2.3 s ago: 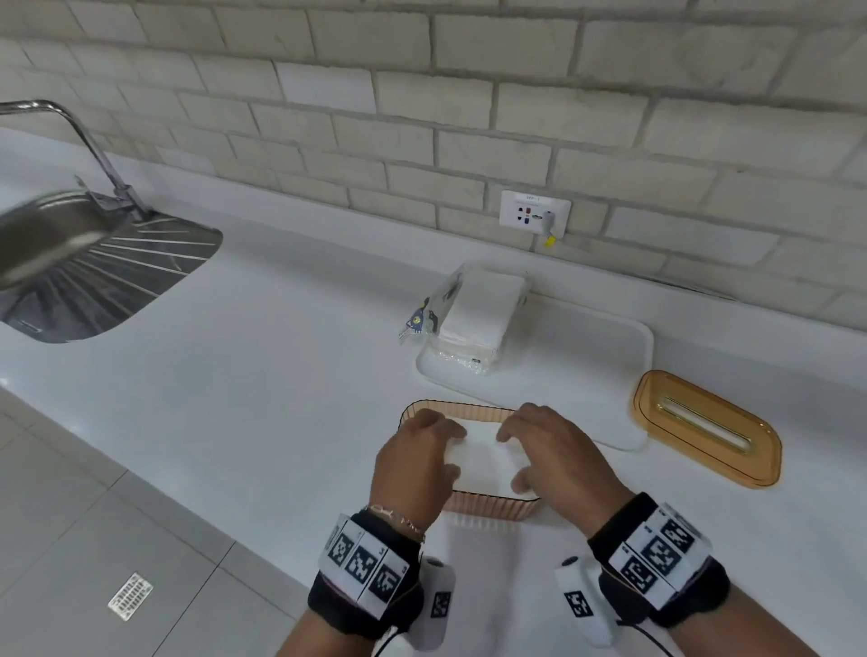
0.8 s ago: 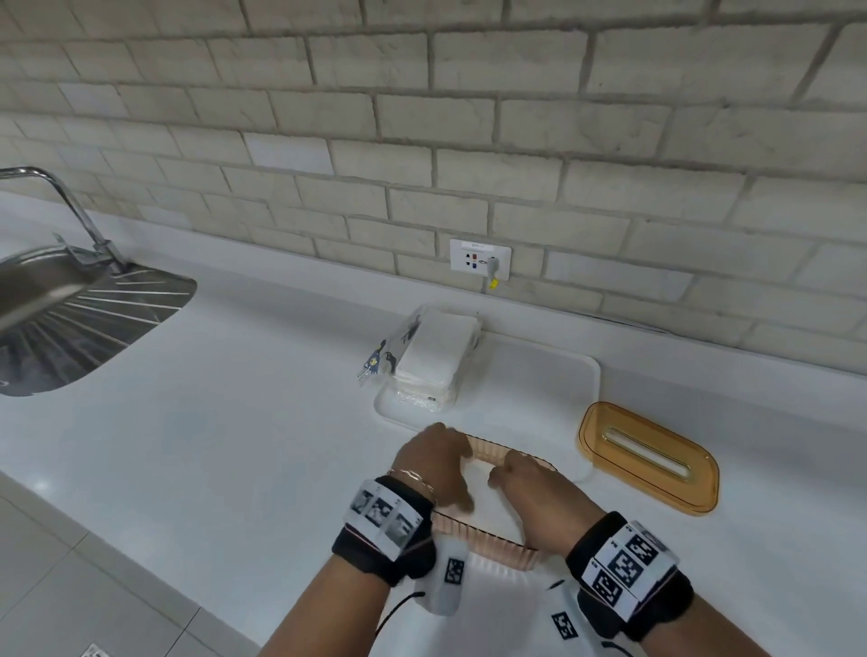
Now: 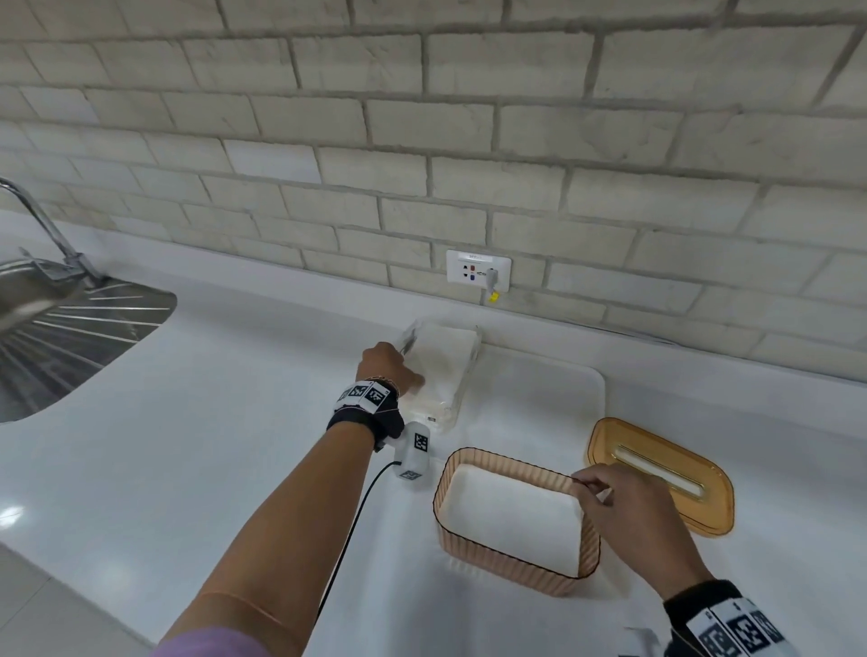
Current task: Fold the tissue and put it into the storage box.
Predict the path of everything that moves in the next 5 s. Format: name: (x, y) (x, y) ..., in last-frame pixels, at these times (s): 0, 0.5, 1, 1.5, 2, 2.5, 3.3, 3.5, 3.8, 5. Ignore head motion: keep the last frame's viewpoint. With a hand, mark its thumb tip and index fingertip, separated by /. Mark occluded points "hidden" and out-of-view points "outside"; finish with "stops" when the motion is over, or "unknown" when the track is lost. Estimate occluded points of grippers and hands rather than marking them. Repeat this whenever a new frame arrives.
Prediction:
white folded tissue: (440, 360) (441, 360) (445, 352) (506, 436) (518, 457) (520, 481) (515, 510) stops
left hand: (423, 381)/(398, 364) (428, 372)/(419, 367) (433, 341)/(421, 346) (475, 413)/(483, 400) (487, 438)/(468, 405) (530, 469)/(484, 436) (477, 504)/(464, 473) (467, 494)/(461, 463) (465, 481)/(475, 439) (431, 385)/(410, 360)
right hand: (578, 494)/(571, 486) (574, 485)/(569, 476) (563, 474)/(571, 447) (560, 422)/(530, 414) (550, 455)/(529, 437) (534, 480)/(532, 457) (564, 503)/(554, 477) (568, 509)/(559, 490) (573, 530)/(557, 483) (571, 482)/(557, 468)

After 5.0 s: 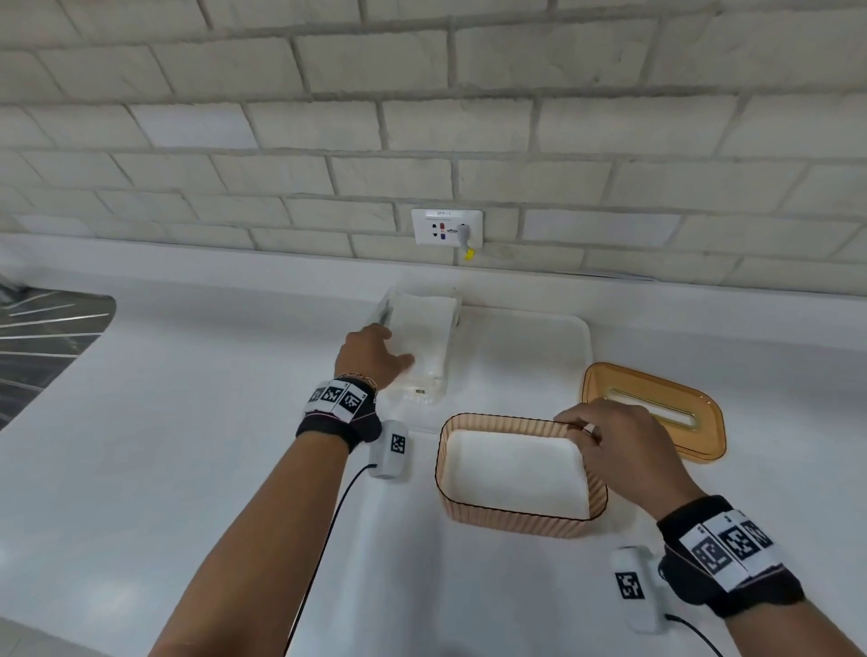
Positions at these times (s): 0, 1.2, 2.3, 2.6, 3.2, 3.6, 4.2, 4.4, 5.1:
white folded tissue: (421, 335) (445, 331) (523, 472) (522, 473) (524, 472) (521, 476) stops
left hand: (414, 357)/(389, 334) (402, 324)/(422, 315) (484, 440)/(488, 417) (484, 453)/(475, 404) (485, 464)/(494, 416) (468, 480)/(506, 445) (431, 348)/(425, 339) (401, 349)/(388, 331) (415, 350)/(388, 338)
right hand: (572, 434)/(557, 422) (509, 415)/(531, 350) (565, 440)/(546, 429) (565, 443)/(548, 426) (568, 510)/(556, 465) (563, 495)/(537, 452) (572, 435)/(567, 413) (579, 432)/(569, 422) (576, 432)/(569, 423)

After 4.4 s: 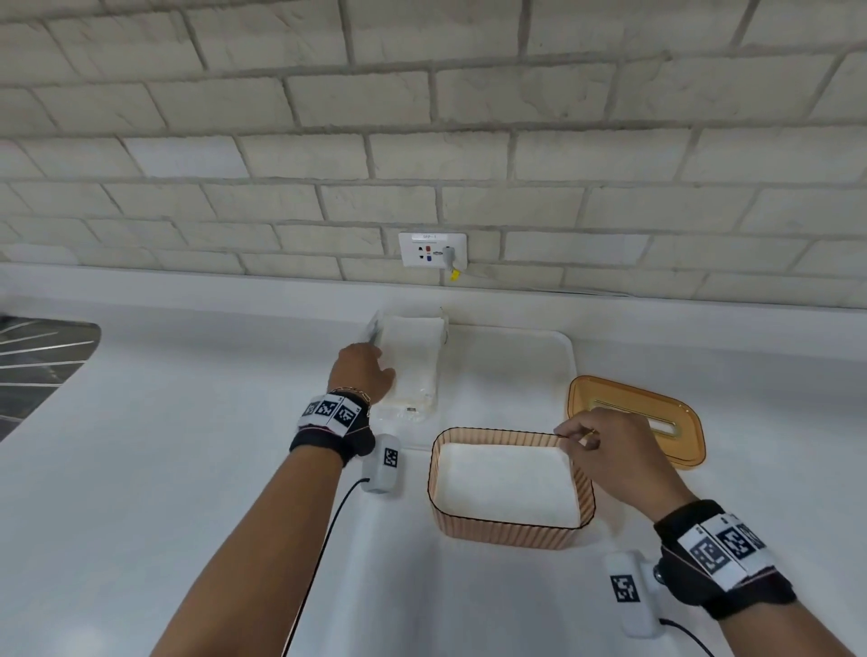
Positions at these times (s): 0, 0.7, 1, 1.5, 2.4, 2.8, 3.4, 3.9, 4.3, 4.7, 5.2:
white folded tissue: (410, 356) (410, 356) (407, 347) (505, 432) (509, 471) (510, 457) (515, 480) (519, 481) (507, 482) stops
left hand: (391, 368)/(378, 350) (405, 369)/(378, 358) (395, 343)/(390, 343) (475, 424)/(475, 410) (484, 474)/(480, 423) (480, 451)/(459, 396) (477, 469)/(452, 399) (469, 469)/(466, 409) (468, 492)/(488, 448) (471, 496)/(494, 451) (416, 379)/(410, 370)
right hand: (566, 443)/(555, 433) (563, 443)/(556, 434) (550, 431)/(552, 404) (529, 453)/(529, 400) (534, 481)/(535, 443) (542, 468)/(545, 444) (547, 459)/(573, 468) (560, 477)/(565, 433) (536, 512)/(514, 463) (552, 514)/(516, 466) (543, 452)/(545, 426)

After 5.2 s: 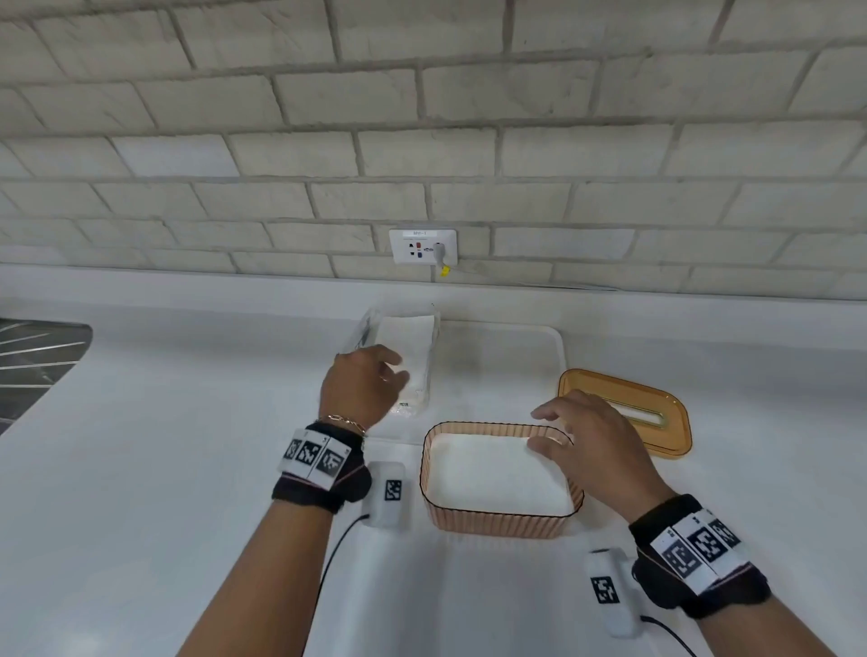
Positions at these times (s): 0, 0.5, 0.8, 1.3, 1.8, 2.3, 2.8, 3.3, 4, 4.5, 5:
white folded tissue: (405, 352) (405, 352) (405, 352) (401, 342) (472, 405) (505, 452) (507, 451) (503, 460) (503, 466) (513, 470) (516, 472)
left hand: (407, 374)/(401, 365) (396, 378)/(367, 356) (394, 376)/(367, 354) (388, 340)/(378, 350) (438, 382)/(429, 371) (481, 455)/(474, 433) (473, 456)/(463, 430) (462, 440)/(436, 400) (463, 458)/(446, 405) (496, 498)/(486, 459) (485, 502)/(504, 458)
right hand: (532, 442)/(533, 418) (550, 436)/(546, 426) (550, 435)/(545, 424) (546, 433)/(543, 419) (501, 443)/(522, 365) (525, 473)/(531, 447) (530, 461)/(538, 443) (539, 452)/(540, 427) (533, 457)/(539, 426) (535, 499)/(525, 447) (530, 500)/(522, 444)

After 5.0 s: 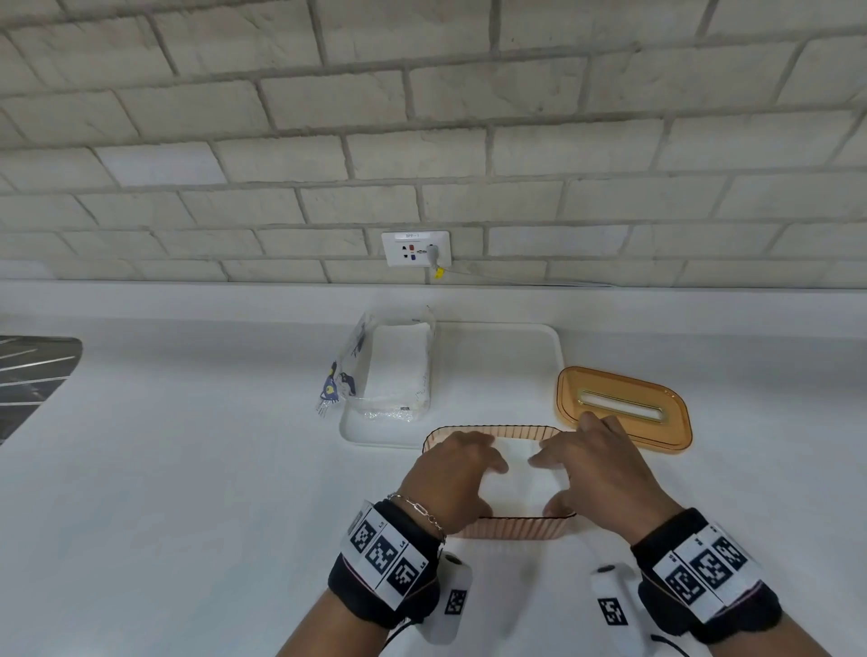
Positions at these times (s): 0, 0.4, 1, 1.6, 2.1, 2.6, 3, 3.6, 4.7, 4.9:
white folded tissue: (398, 360) (398, 360) (398, 360) (398, 360) (401, 343) (488, 405) (499, 435) (504, 444) (504, 448) (501, 460)
left hand: (488, 506)/(506, 460) (461, 485)/(475, 461) (374, 373)/(361, 366) (401, 387)/(369, 367) (391, 347)/(385, 358) (440, 394)/(447, 385) (450, 418)/(460, 406) (476, 469)/(449, 403) (467, 446)/(451, 407) (463, 448)/(428, 402)
right hand: (533, 502)/(523, 445) (536, 502)/(531, 443) (555, 439)/(545, 431) (556, 435)/(547, 428) (550, 431)/(545, 418) (505, 443)/(508, 385) (535, 446)/(540, 386) (530, 456)/(526, 439) (542, 438)/(527, 419) (543, 449)/(537, 427)

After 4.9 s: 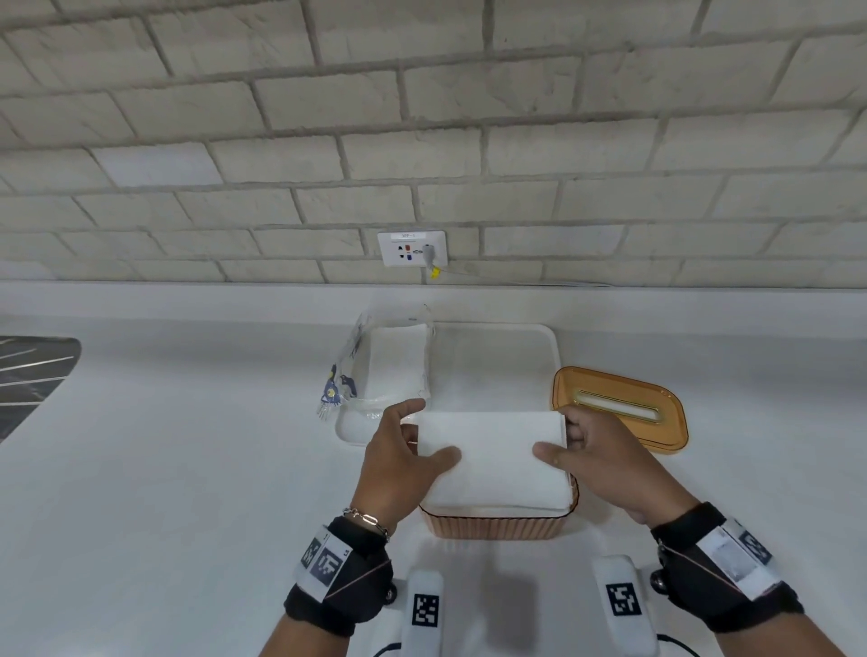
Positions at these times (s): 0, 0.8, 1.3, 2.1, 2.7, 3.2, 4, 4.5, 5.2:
white folded tissue: (493, 461) (500, 470) (492, 482) (492, 482) (492, 482) (492, 482) (492, 482) (492, 482) hidden
white folded tissue: (397, 360) (397, 360) (397, 360) (397, 360) (395, 347) (472, 413) (484, 441) (510, 444) (503, 460)
left hand: (457, 449)/(423, 402) (455, 478)/(467, 449) (469, 457)/(471, 439) (401, 387)/(364, 369) (376, 342)/(371, 339) (428, 398)/(427, 389) (438, 416)/(434, 411) (470, 436)/(455, 422) (478, 471)/(462, 436)
right hand: (536, 449)/(531, 428) (538, 475)/(526, 426) (521, 494)/(505, 454) (549, 453)/(532, 439) (533, 428)/(530, 415) (496, 442)/(534, 341) (525, 512)/(512, 407) (537, 419)/(532, 403) (520, 468)/(541, 397)

